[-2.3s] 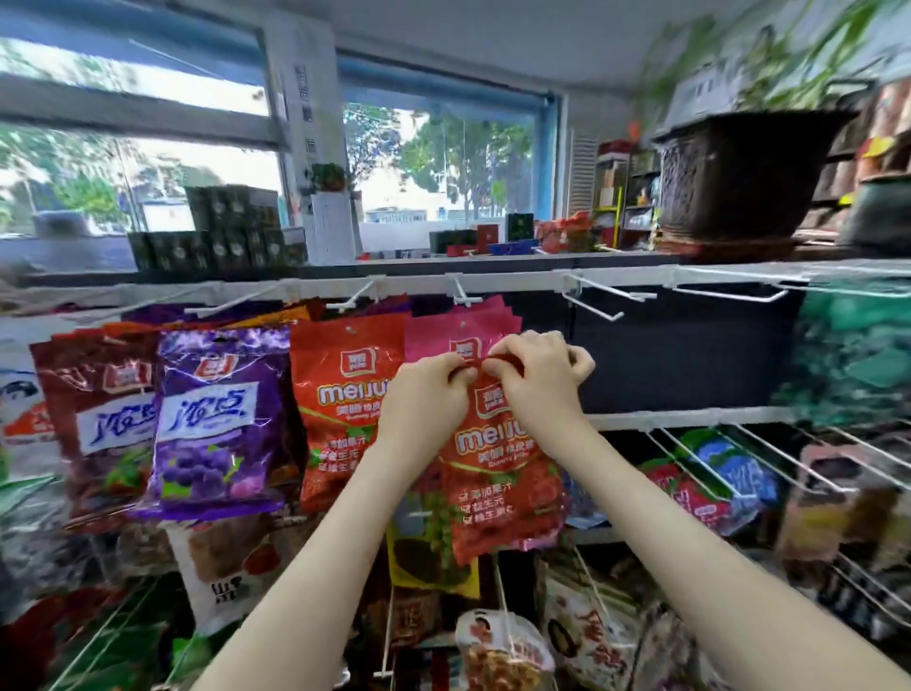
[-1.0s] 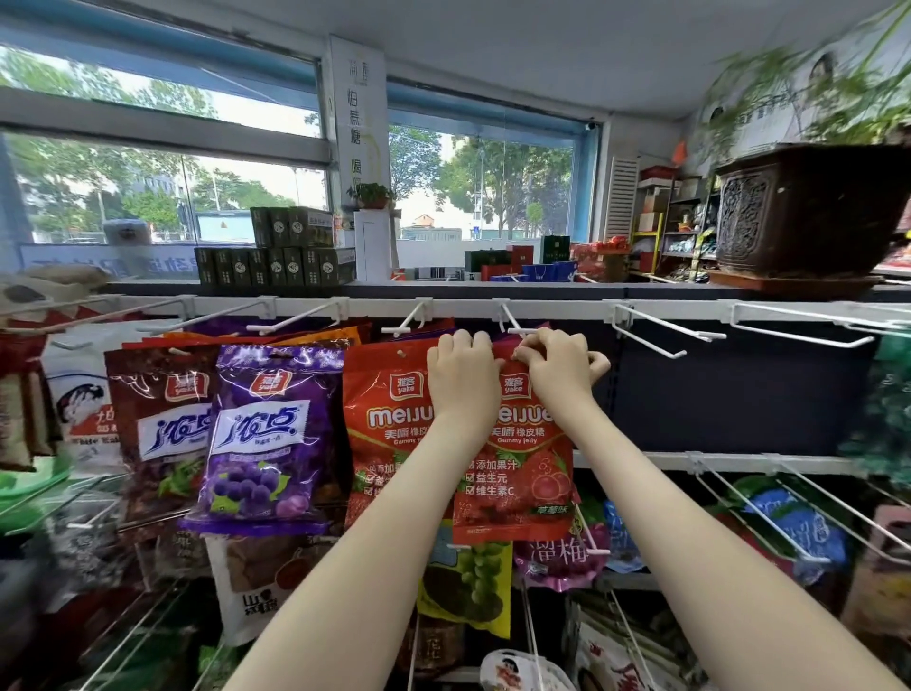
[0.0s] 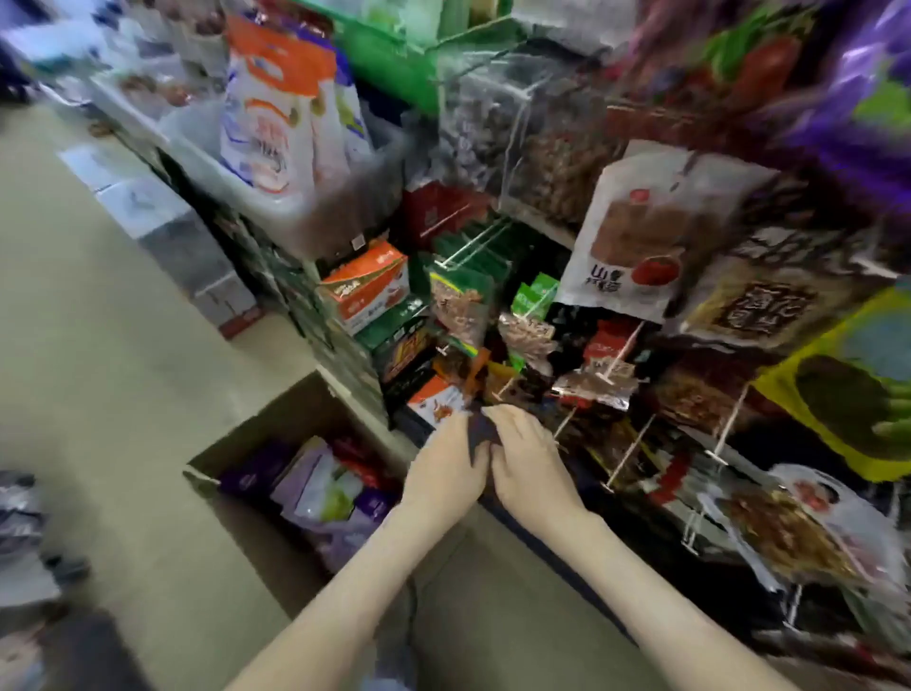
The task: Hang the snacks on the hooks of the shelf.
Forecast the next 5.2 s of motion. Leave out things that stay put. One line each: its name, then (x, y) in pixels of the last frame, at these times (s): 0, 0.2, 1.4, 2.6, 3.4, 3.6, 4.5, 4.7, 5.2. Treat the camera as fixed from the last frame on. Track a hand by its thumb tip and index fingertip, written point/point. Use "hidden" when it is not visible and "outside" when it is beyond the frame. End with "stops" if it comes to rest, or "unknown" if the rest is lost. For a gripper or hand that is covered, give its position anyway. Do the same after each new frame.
red Meijue gummy bag: (359, 463) (359, 463) (344, 463) (902, 573) outside outside outside outside outside
left hand: (484, 439)/(482, 414) (368, 458)/(356, 461) (337, 500)/(338, 500) outside/(907, 520) unknown
right hand: (496, 440)/(483, 401) (384, 459)/(376, 433) (351, 486)/(356, 481) outside unknown

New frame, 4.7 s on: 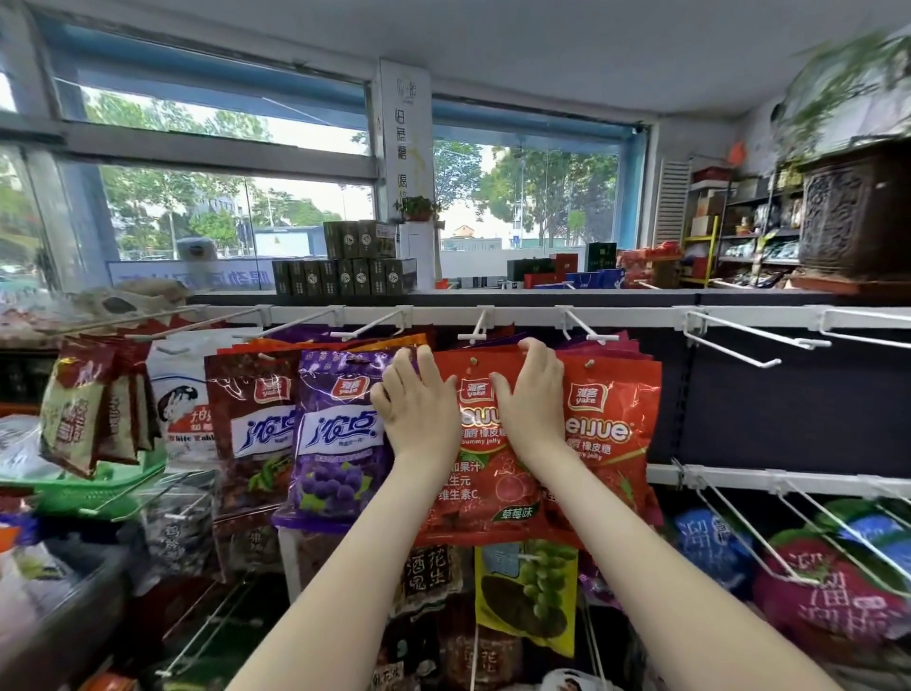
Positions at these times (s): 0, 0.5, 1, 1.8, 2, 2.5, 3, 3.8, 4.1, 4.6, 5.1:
purple Meijue gummy bag: outside outside outside outside outside outside outside outside (580, 645) (600, 490) (592, 451)
left hand: (451, 379)/(420, 351) (449, 492)/(426, 444) outside outside outside outside outside (502, 648)/(489, 667) (583, 566)/(566, 589) (587, 393)/(575, 419) (580, 350)/(576, 361)
right hand: (497, 370)/(520, 342) (468, 493)/(481, 447) outside outside outside outside outside (522, 640)/(512, 648) (604, 573)/(589, 576) (614, 388)/(604, 387) (605, 347)/(599, 350)

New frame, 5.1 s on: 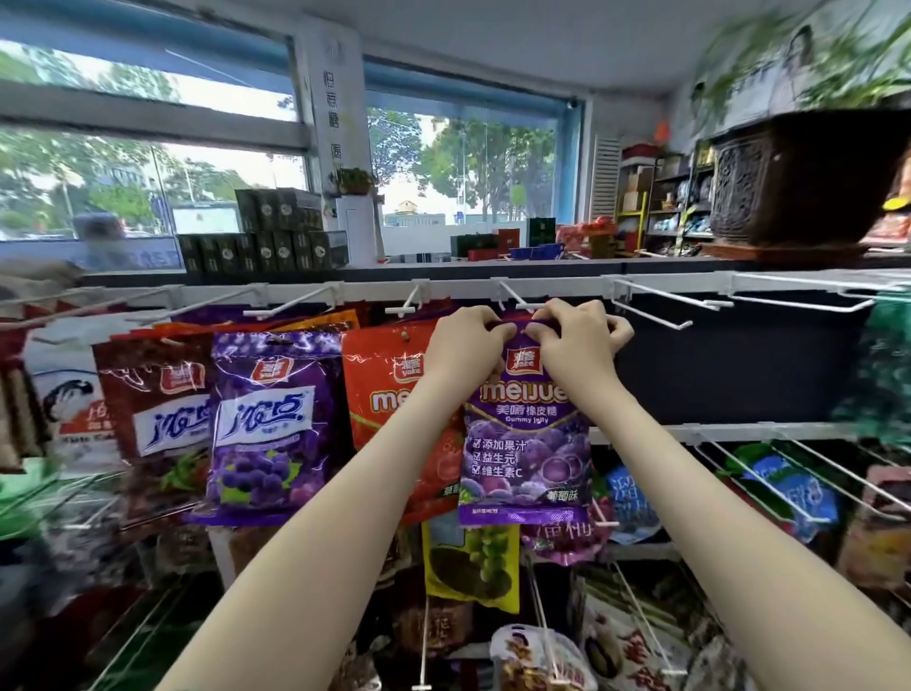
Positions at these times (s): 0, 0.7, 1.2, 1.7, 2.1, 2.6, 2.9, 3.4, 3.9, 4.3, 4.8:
purple Meijue gummy bag: (525, 419) (524, 417) (539, 406) stops
left hand: (511, 320)/(508, 331) (510, 361)/(497, 330) (351, 603)/(358, 582) outside outside outside outside outside outside outside (244, 646)/(262, 608)
right hand: (535, 316)/(530, 320) (525, 368)/(535, 334) (357, 613)/(337, 569) outside outside outside outside outside outside outside (265, 650)/(260, 656)

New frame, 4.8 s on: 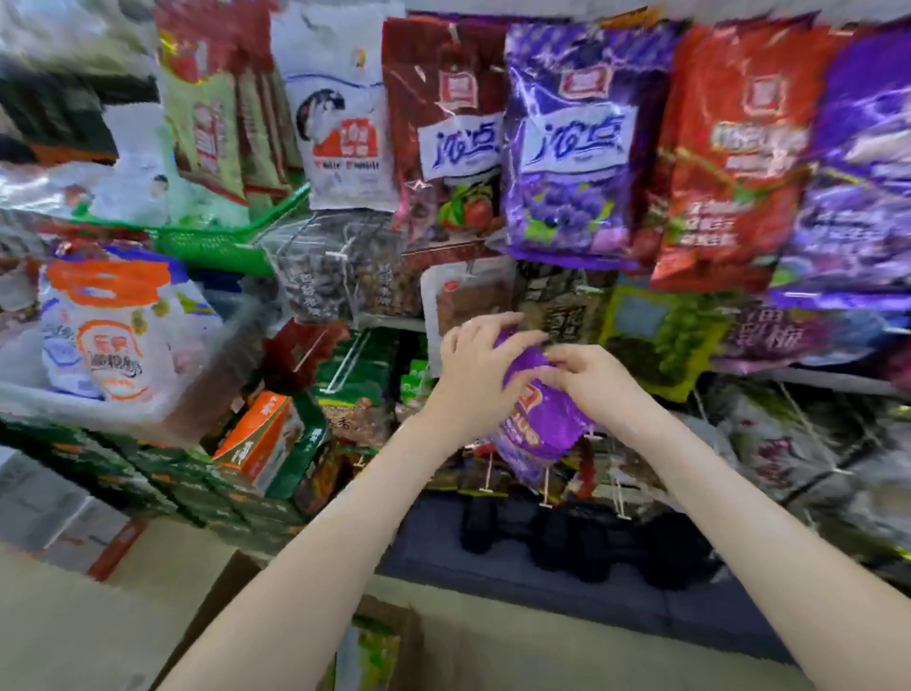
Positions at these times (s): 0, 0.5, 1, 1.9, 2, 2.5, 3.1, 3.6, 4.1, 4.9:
purple Meijue gummy bag: (537, 406) (713, 380) (751, 246) (847, 203) (866, 208) (864, 204) (847, 205) (852, 191) stops
left hand: (533, 367)/(532, 344) (740, 294)/(734, 300) (821, 87)/(796, 97) outside/(882, 48) outside/(876, 61) (866, 64)/(863, 7) (890, 132)/(905, 52) (762, 278)/(775, 230) (435, 469)/(425, 444) outside/(263, 686)
right hand: (536, 376)/(530, 380) (741, 305)/(745, 307) (832, 89)/(827, 93) outside outside outside outside (781, 275)/(793, 221) (456, 467)/(444, 442) (323, 642)/(305, 624)

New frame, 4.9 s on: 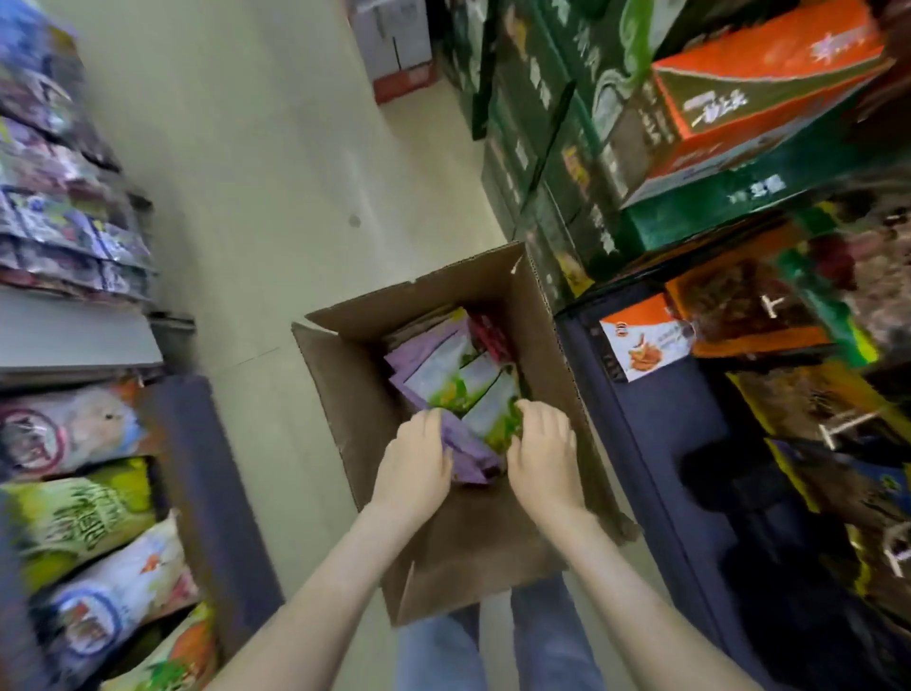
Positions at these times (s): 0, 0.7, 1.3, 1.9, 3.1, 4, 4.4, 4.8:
pink Meijue gummy bag: (490, 339) (483, 335) (644, 419) hidden hidden hidden hidden hidden
left hand: (442, 449)/(439, 415) (455, 406)/(442, 382) (690, 565)/(592, 380) unknown
right hand: (519, 451)/(518, 412) (500, 353)/(499, 347) (722, 497)/(725, 538) unknown

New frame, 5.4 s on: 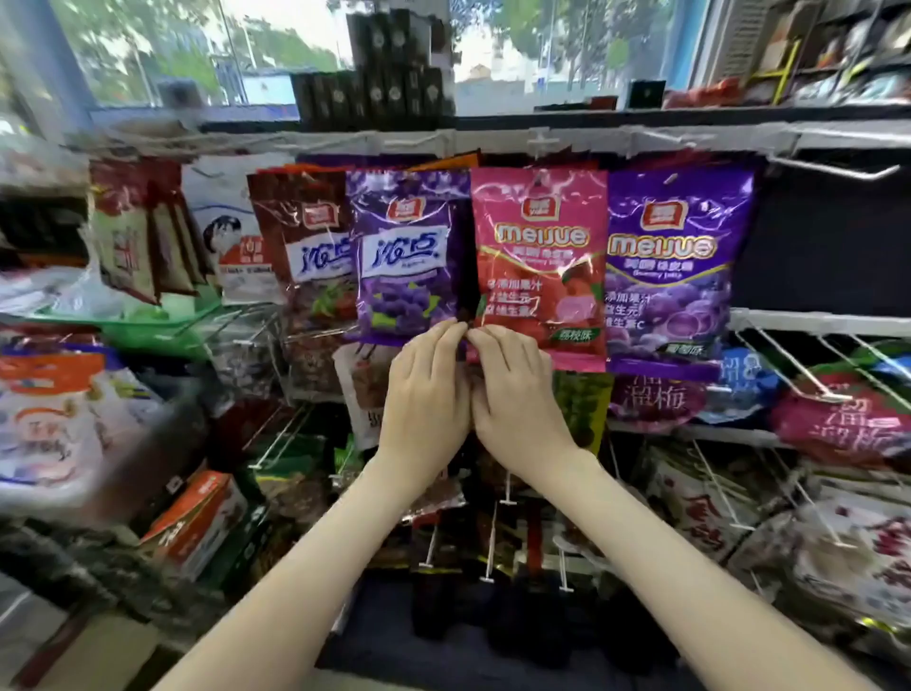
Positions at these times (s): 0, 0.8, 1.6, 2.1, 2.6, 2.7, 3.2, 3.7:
left hand: (460, 362)/(458, 324) outside outside outside outside outside outside outside
right hand: (478, 373)/(470, 334) outside outside outside outside outside outside outside

